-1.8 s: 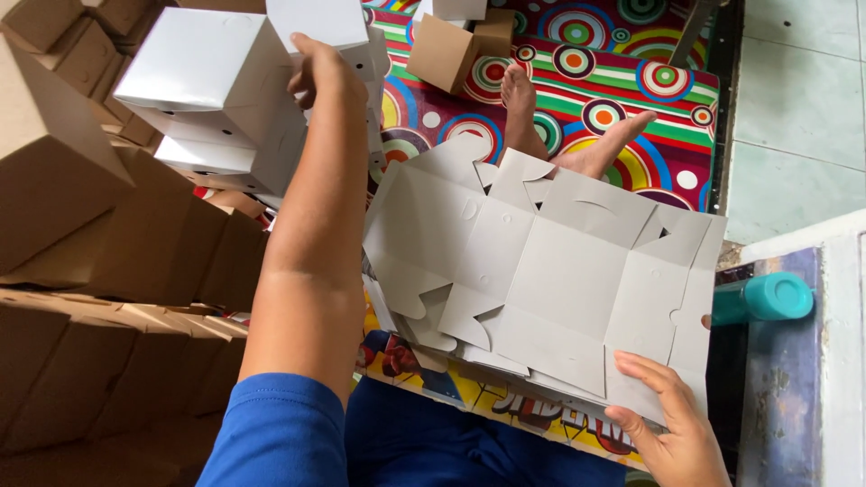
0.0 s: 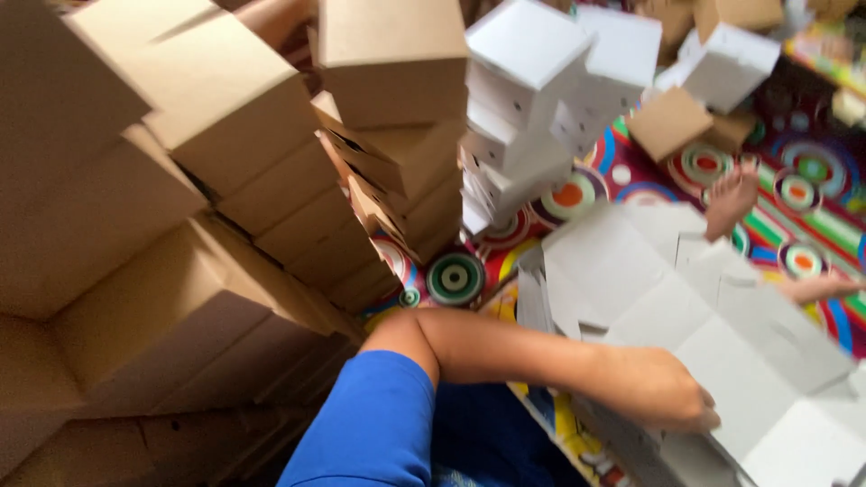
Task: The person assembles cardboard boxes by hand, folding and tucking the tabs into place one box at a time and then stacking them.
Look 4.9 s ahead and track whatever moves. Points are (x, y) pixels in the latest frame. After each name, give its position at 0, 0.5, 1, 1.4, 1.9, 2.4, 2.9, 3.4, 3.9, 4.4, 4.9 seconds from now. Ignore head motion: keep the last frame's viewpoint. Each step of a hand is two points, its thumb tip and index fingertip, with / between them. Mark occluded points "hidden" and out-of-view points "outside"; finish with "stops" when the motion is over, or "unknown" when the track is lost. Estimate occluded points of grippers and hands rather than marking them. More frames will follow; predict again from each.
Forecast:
white cardboard box: (704, 331) (739, 359) (710, 357) (708, 353) (733, 384) (742, 387) (747, 387) (729, 382) (775, 402) (808, 409) (792, 394)
left hand: (685, 426)/(687, 420) (706, 439)/(699, 432) (726, 424)/(709, 413) (711, 383)/(684, 382) (726, 418)/(702, 418) (731, 439)/(705, 440) (754, 452)/(736, 452) outside (735, 432)/(759, 394) (774, 458)/(799, 422) (717, 429)/(707, 386)

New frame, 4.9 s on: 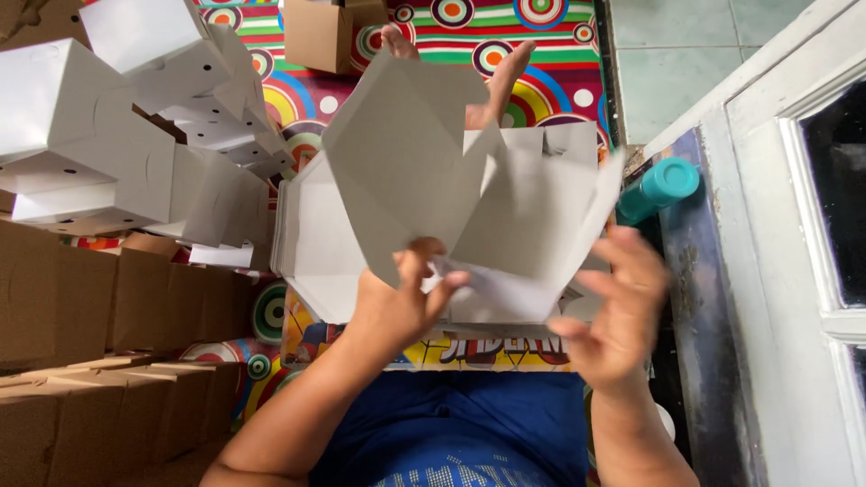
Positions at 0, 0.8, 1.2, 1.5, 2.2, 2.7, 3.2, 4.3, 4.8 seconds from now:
white cardboard box: (480, 210) (476, 235) (461, 248) (453, 257) (484, 269) (478, 281) (478, 272) (482, 272) (537, 229)
left hand: (462, 281)/(438, 255) (370, 247)/(430, 215) (425, 287)/(447, 283) (415, 313)/(465, 330) (438, 330)/(471, 297) (462, 299)/(481, 269) (445, 304)/(431, 279) (493, 312)/(510, 222) (406, 305)/(361, 238)
right hand: (556, 325)/(581, 278) (526, 311)/(548, 257) (577, 275)/(578, 224) (561, 256)/(526, 214) (519, 285)/(525, 234) (512, 379)/(497, 281) (503, 364)/(513, 274) (496, 366)/(513, 294) (521, 328)/(608, 301)

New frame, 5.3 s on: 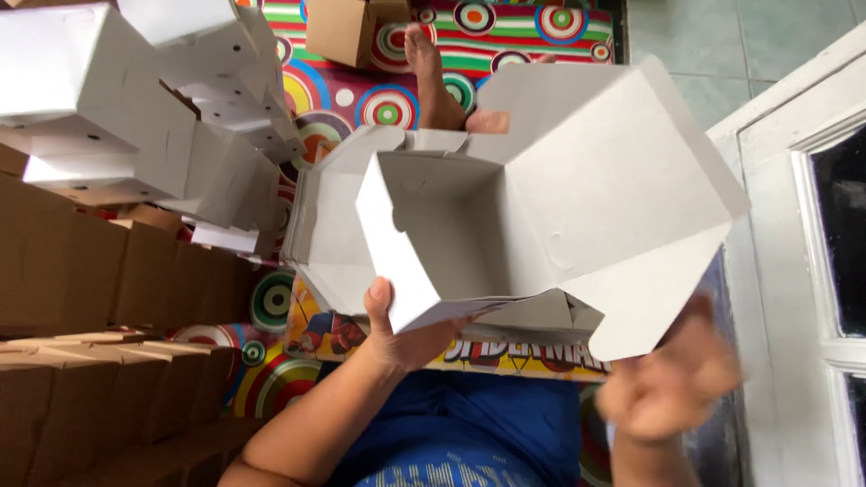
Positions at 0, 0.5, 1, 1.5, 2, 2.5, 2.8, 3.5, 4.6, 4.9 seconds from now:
white cardboard box: (507, 223) (515, 221) (508, 223) (512, 223) (512, 222) (510, 227) (508, 228) (486, 262) (512, 277) (513, 279)
left hand: (380, 282)/(455, 232) (432, 265)/(489, 241) (449, 270)/(504, 240) (448, 264)/(501, 240) (448, 263)/(500, 241) (452, 267)/(502, 251) (440, 277)/(482, 237) (451, 324)/(516, 285) (516, 356)/(505, 274) (507, 350)/(494, 270)
right hand: (631, 360)/(645, 354) (568, 284)/(603, 261) (545, 289)/(585, 265) (548, 297)/(582, 291) (551, 302)/(588, 296) (537, 306)/(567, 299) (560, 307)/(578, 307) (587, 324)/(618, 370) (584, 296)/(573, 282) (617, 280)/(568, 275)

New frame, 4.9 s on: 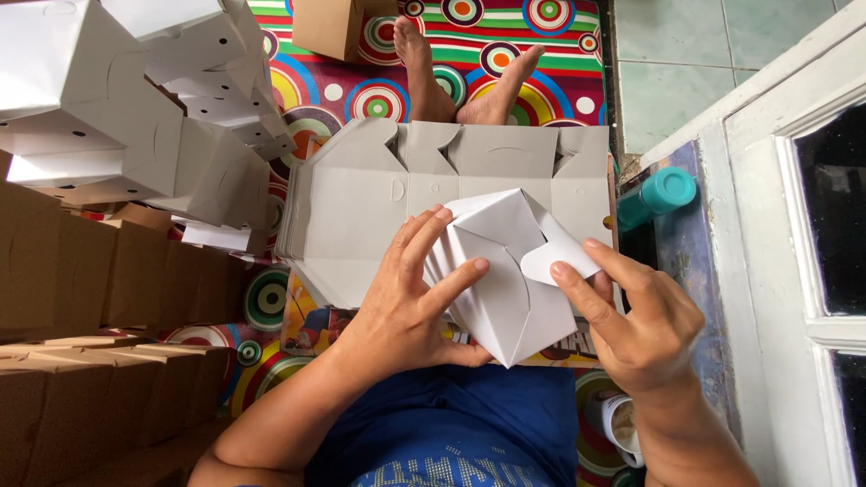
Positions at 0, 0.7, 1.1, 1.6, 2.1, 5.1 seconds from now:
white cardboard box: (503, 271) (504, 279) (502, 273) (497, 251) (502, 246) hidden
left hand: (499, 342)/(484, 261) (499, 358)/(492, 283) (485, 373)/(458, 236) (471, 295)/(469, 253) (496, 337)/(460, 229) unknown
right hand: (607, 269)/(558, 265) (567, 298)/(568, 281) (589, 362)/(580, 275) (521, 316)/(558, 238) (517, 312)/(563, 240) (602, 295)/(609, 253)

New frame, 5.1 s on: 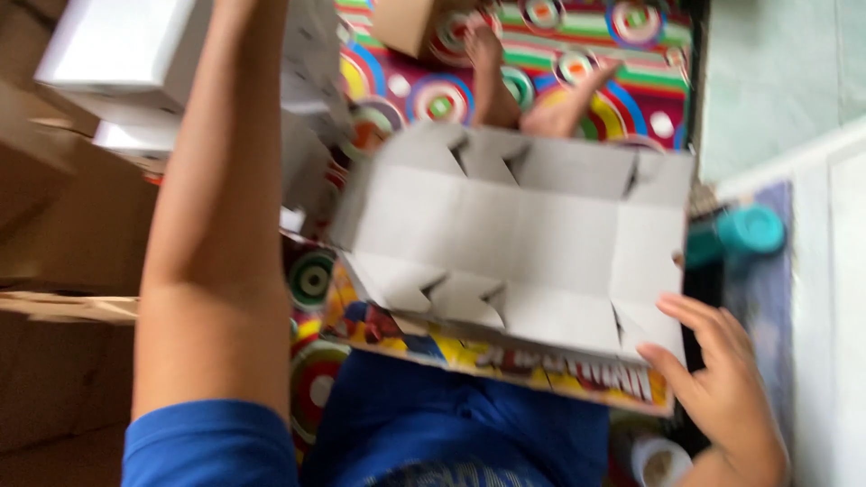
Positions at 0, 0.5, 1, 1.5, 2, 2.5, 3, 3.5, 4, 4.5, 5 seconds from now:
white cardboard box blank: (514, 237) (514, 237) (506, 224) (500, 228) (498, 243) (494, 240) (497, 245) (500, 270) (498, 266) (506, 261) (517, 247)
stack of flat white box blanks: (507, 264) (507, 264) (507, 264) (507, 264) (478, 253) (466, 256) (478, 252) (494, 267) (502, 323) stops
right hand: (647, 348)/(662, 305) (653, 346)/(667, 299) (663, 263)/(677, 238) (669, 257)/(686, 237) (682, 260)/(674, 267) (649, 267)/(645, 259) (654, 283)/(646, 269) (669, 304)/(680, 276) (657, 238)/(690, 200) (680, 255)/(716, 229) (690, 245)/(709, 228)

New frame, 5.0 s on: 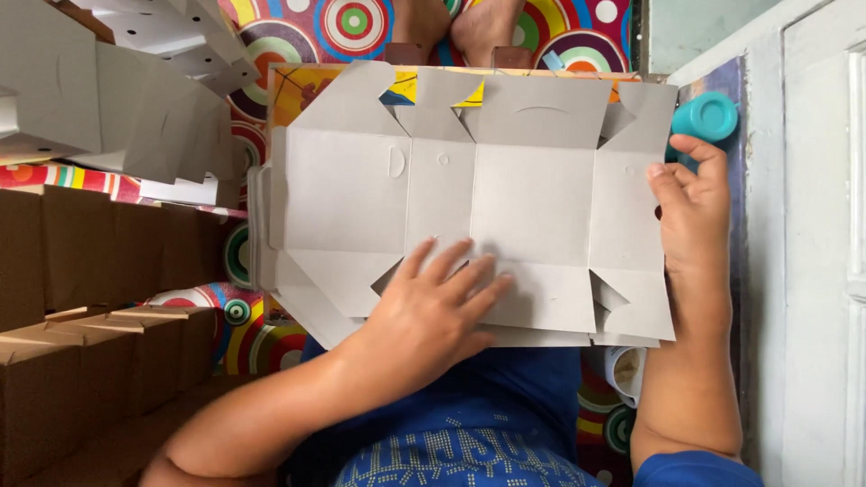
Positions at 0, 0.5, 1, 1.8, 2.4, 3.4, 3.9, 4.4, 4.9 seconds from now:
white cardboard box blank: (474, 200) (447, 216) (437, 210) (437, 212) (447, 189) (519, 154) (540, 159) (541, 165) (541, 174)
left hand: (490, 334)/(503, 277) (475, 259)/(457, 263) (473, 241)/(463, 244) (506, 270)/(498, 269) (417, 300)/(375, 230) (524, 243)/(508, 182) (488, 246)/(476, 259) (495, 250)/(502, 257) (475, 266)/(507, 238)
right hand: (655, 168)/(674, 145) (705, 236)/(692, 197) (639, 312)/(636, 298) (557, 277)/(562, 275) (599, 260)/(632, 250) (559, 254)/(578, 250) (564, 255)/(579, 251) (563, 255)/(577, 253) (560, 255)/(562, 259)

